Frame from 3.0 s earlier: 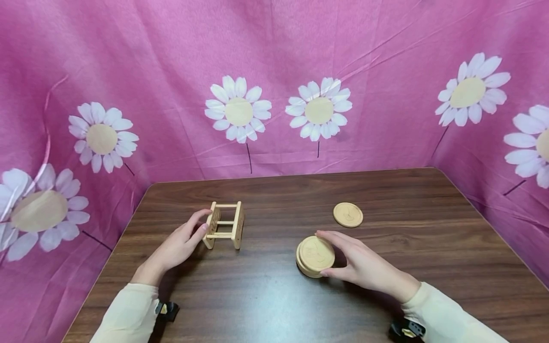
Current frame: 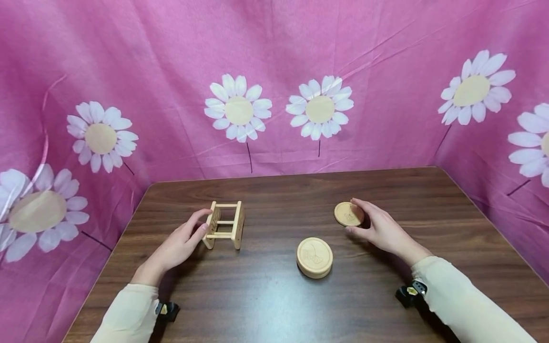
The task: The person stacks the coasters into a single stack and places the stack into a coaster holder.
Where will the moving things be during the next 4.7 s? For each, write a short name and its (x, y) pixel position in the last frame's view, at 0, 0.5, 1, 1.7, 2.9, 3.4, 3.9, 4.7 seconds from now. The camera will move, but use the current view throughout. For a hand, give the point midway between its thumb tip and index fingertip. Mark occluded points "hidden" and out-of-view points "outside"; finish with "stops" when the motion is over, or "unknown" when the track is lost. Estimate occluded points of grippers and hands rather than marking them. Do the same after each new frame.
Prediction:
round wooden coaster: (349, 213) (349, 214) (349, 215) (350, 217) (344, 234) (334, 244) (323, 251) (317, 254)
right hand: (357, 216) (359, 215) (359, 215) (360, 217) (354, 236) (343, 245) (333, 251) (326, 257)

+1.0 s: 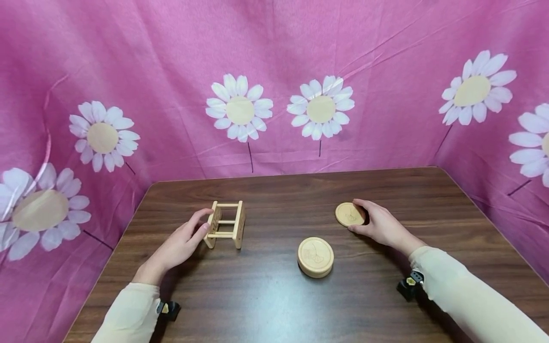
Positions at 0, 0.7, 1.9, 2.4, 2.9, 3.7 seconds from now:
round wooden coaster: (350, 214) (351, 216) (345, 233) (335, 243) (324, 250) (319, 253)
right hand: (359, 215) (361, 216) (355, 236) (344, 244) (333, 250) (327, 256)

